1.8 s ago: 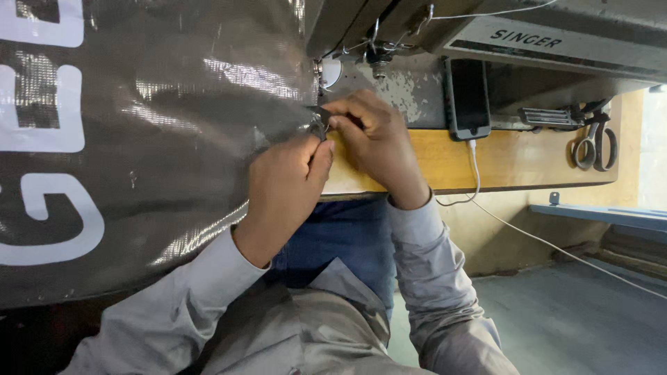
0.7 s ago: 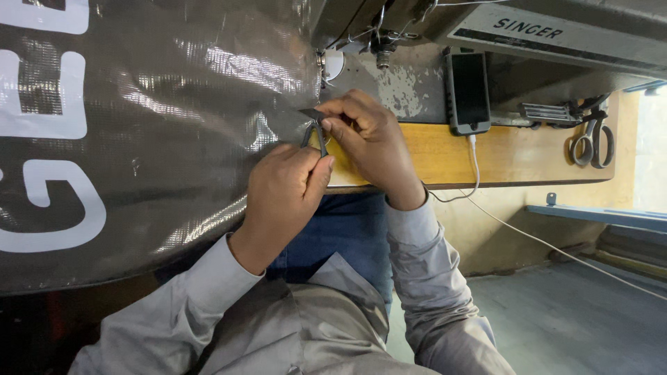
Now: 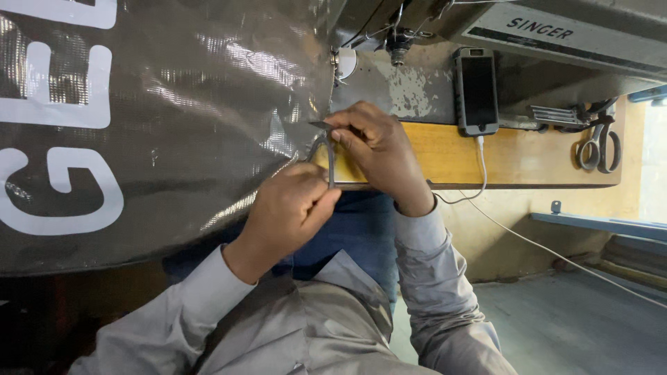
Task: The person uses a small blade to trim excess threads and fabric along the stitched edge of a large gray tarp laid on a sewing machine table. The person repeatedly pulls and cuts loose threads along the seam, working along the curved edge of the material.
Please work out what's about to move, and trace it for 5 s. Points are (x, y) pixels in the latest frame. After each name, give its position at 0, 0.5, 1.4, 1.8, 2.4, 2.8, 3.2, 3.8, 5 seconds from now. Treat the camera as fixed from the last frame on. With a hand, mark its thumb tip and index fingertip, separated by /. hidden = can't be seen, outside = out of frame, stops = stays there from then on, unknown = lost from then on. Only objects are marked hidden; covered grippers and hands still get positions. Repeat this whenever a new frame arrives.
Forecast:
large gray tarp with white letters: (162, 123) (171, 126) (173, 131) (170, 135) (168, 138) (165, 141) (163, 138) (164, 114) (185, 52)
small dark blade: (321, 125) (318, 134) (320, 158) (307, 171) (305, 185) (300, 187) (320, 192) (329, 197) (350, 113)
narrow gray edging strip: (331, 162) (324, 173) (320, 214) (315, 225) (309, 239) (303, 243) (308, 245) (341, 243) (341, 243)
left hand: (342, 190)/(320, 205) (329, 204)/(308, 219) (326, 261)/(309, 265) (321, 279)/(300, 285) (314, 301)/(294, 303) (307, 305)/(283, 312) (304, 317)/(279, 315) (313, 153)/(300, 92) (317, 49)/(329, 0)
right hand: (330, 129)/(325, 124) (328, 139)/(322, 131) (334, 164)/(326, 157) (320, 175)/(311, 168) (315, 187)/(305, 182) (308, 190)/(300, 184) (328, 200)/(330, 199) (332, 204)/(333, 210) (349, 122)/(354, 129)

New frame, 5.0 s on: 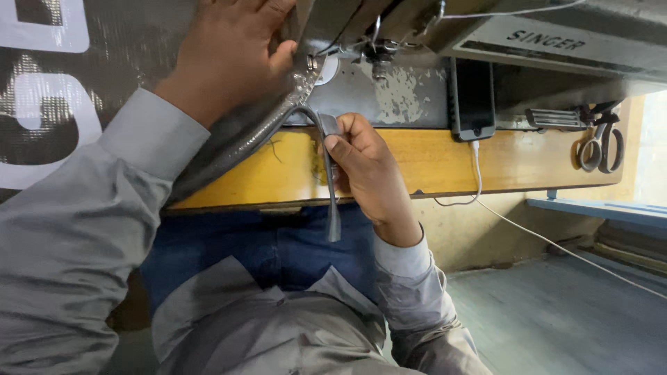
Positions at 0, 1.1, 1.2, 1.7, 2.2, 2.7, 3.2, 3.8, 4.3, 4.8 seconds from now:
large gray tarp with white letters: (130, 63) (140, 109) (137, 106) (127, 104) (125, 104) (125, 107) (121, 107) (115, 110) (112, 117) (99, 127)
small dark blade: (328, 125) (326, 132) (321, 112) (289, 94) (295, 104) (289, 111) (279, 109) (266, 127) (249, 149) (243, 171)
narrow gray edging strip: (330, 182) (297, 114) (296, 113) (296, 117) (291, 138) (290, 141) (285, 149) (281, 184) (268, 210) (248, 238)
left hand: (289, 50)/outside (304, 129)/(291, 135) (301, 130)/(293, 135) (299, 130)/(289, 134) (293, 155)/(281, 157) (293, 159)/(283, 160) (286, 169)/(275, 172) (286, 220)/(274, 221) (269, 264)/(256, 270) (244, 304)/(230, 309)
right hand: (328, 136)/(334, 142) (340, 140)/(338, 133) (333, 125)/(330, 119) (306, 101)/(305, 98) (309, 112)/(311, 109) (303, 119)/(303, 116) (294, 119)/(293, 116) (284, 134)/(282, 131) (269, 156)/(269, 156) (264, 175)/(264, 179)

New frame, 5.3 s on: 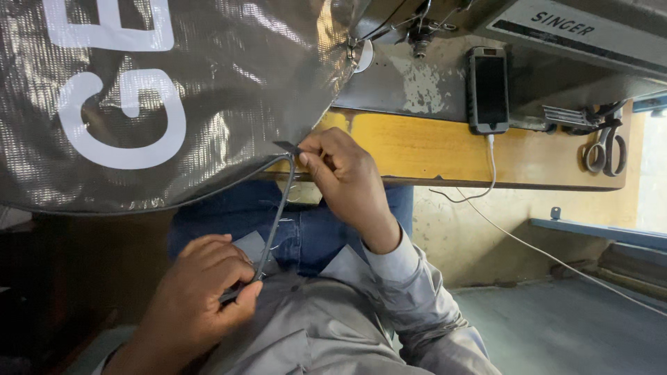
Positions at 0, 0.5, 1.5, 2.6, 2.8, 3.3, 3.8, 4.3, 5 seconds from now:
large gray tarp with white letters: (167, 99) (167, 104) (154, 109) (161, 110) (167, 107) (156, 76) (178, 48) (191, 33) (194, 63)
small dark blade: (288, 148) (292, 166) (258, 171) (248, 193) (267, 207) (295, 207) (366, 151) (381, 150) (394, 145)
narrow gray edging strip: (276, 219) (266, 238) (241, 254) (228, 269) (219, 263) (252, 249) (252, 249) (252, 249) (341, 199)
left hand: (259, 287)/(248, 286) (248, 317)/(233, 318) (213, 339)/(197, 343) (186, 372)/(180, 370) (168, 352)/(155, 358) (239, 186)/(250, 135) (324, 119)/(329, 59) (337, 35)/outside (347, 130)/(336, 130)
right hand: (305, 155)/(305, 157) (307, 171)/(309, 174) (276, 182)/(273, 176) (265, 205)/(262, 199) (283, 217)/(283, 213) (306, 211)/(310, 216) (369, 160)/(374, 164) (383, 158)/(389, 163) (394, 154)/(397, 156)

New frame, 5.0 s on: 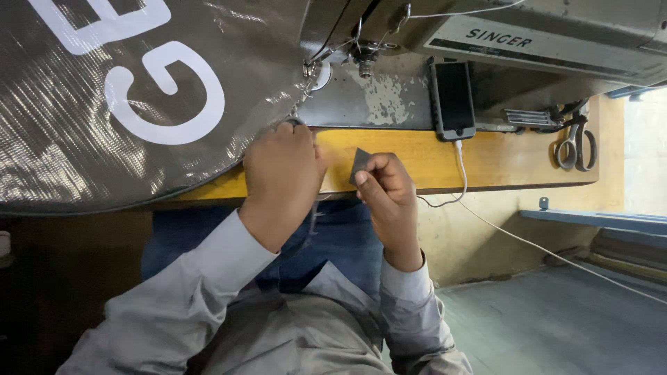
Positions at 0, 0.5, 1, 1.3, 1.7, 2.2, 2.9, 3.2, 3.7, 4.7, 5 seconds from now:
large gray tarp with white letters: (146, 96) (139, 92) (128, 94) (122, 98) (121, 97) (115, 105) (109, 114) (107, 120) (103, 126) (95, 131) (103, 128)
small dark blade: (361, 164) (292, 109) (297, 125) (271, 120) (285, 133) (267, 139) (245, 150) (244, 168) (247, 184) (204, 205) (190, 212)
narrow gray edging strip: (312, 221) (272, 215) (270, 235) (267, 195) (260, 199) (247, 216) (243, 253) (228, 266) (218, 284) (191, 313) (187, 322)
left hand: (314, 149)/(303, 150) (292, 155)/(278, 172) (289, 189)/(269, 199) (274, 201)/(255, 211) (266, 215)/(245, 225) (249, 241)/(228, 249) (237, 301)/(215, 308) (221, 308)/(202, 314) (202, 339)/(181, 347) outside outside
right hand: (361, 173)/(365, 174) (306, 117)/(307, 115) (311, 132)/(312, 130) (286, 130)/(287, 125) (298, 141)/(297, 138) (281, 148)/(282, 145) (264, 161)/(263, 159) (263, 175)/(262, 174) (266, 192)/(265, 190) (227, 214)/(227, 212) (212, 222)/(214, 221)

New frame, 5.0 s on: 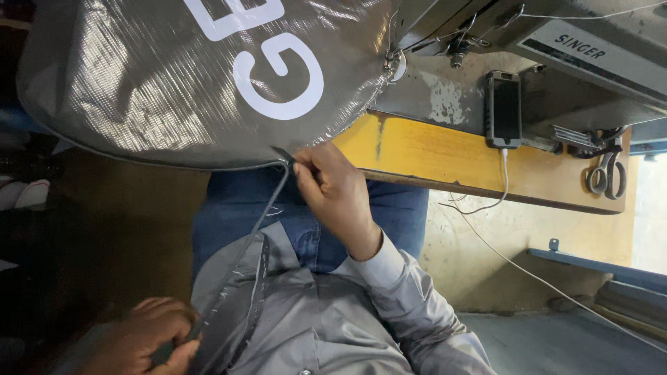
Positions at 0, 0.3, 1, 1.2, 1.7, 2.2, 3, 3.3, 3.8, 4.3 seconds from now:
large gray tarp with white letters: (206, 81) (202, 85) (200, 87) (201, 86) (201, 65) (253, 35) (280, 46) (261, 51) (267, 43) (265, 39)
small dark blade: (283, 155) (286, 162) (269, 174) (283, 190) (341, 177) (417, 152) (422, 153) (421, 131) (374, 91) (368, 93)
narrow gray edging strip: (229, 276) (219, 284) (208, 289) (205, 283) (246, 232) (246, 232) (246, 232) (368, 126) (347, 128) (349, 136)
left hand: (194, 344)/(181, 346) (184, 347)/(167, 352) (158, 374)/outside (147, 370)/(131, 372) (229, 184)/(232, 153) (347, 123)/(361, 74) (398, 110)/(359, 114) (388, 129)/(367, 134) (366, 125)/(345, 155) (368, 130)/(347, 163)
right hand: (300, 167)/(302, 167) (302, 175)/(300, 171) (285, 185)/(284, 185) (296, 201)/(295, 198) (348, 189)/(354, 192) (416, 160)/(421, 166) (422, 163)/(426, 165) (422, 141)/(426, 143) (383, 97)/(384, 94) (377, 101)/(377, 99)

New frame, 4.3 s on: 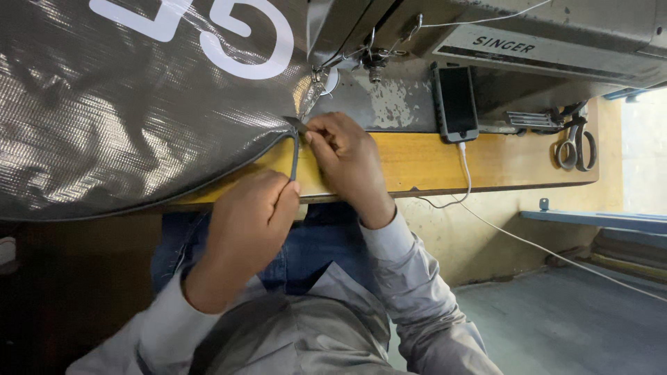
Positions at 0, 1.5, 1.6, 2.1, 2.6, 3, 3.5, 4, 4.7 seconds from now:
large gray tarp with white letters: (149, 102) (130, 127) (131, 127) (134, 132) (134, 136) (129, 136) (120, 139) stops
small dark blade: (296, 125) (279, 158) (274, 156) (277, 172) (266, 176) (268, 189) (243, 201) (229, 210) (234, 217)
narrow gray edging strip: (295, 164) (270, 209) (269, 208) (259, 225) (255, 230) (247, 246) (238, 257) (226, 274) (214, 287)
left hand: (295, 173)/(281, 211) (265, 246)/(249, 269) (265, 247)/(249, 269) (252, 271)/(234, 296) (246, 276)/(230, 303) (235, 305)/(217, 329) (223, 329)/(203, 351) (200, 363)/outside (185, 372)/outside
right hand: (307, 132)/(308, 129) (290, 172)/(293, 172) (287, 171)/(290, 169) (290, 184)/(290, 179) (281, 189)/(283, 188) (282, 198)/(283, 198) (260, 213)/(260, 207) (247, 219)/(247, 217) (247, 226)/(251, 227)

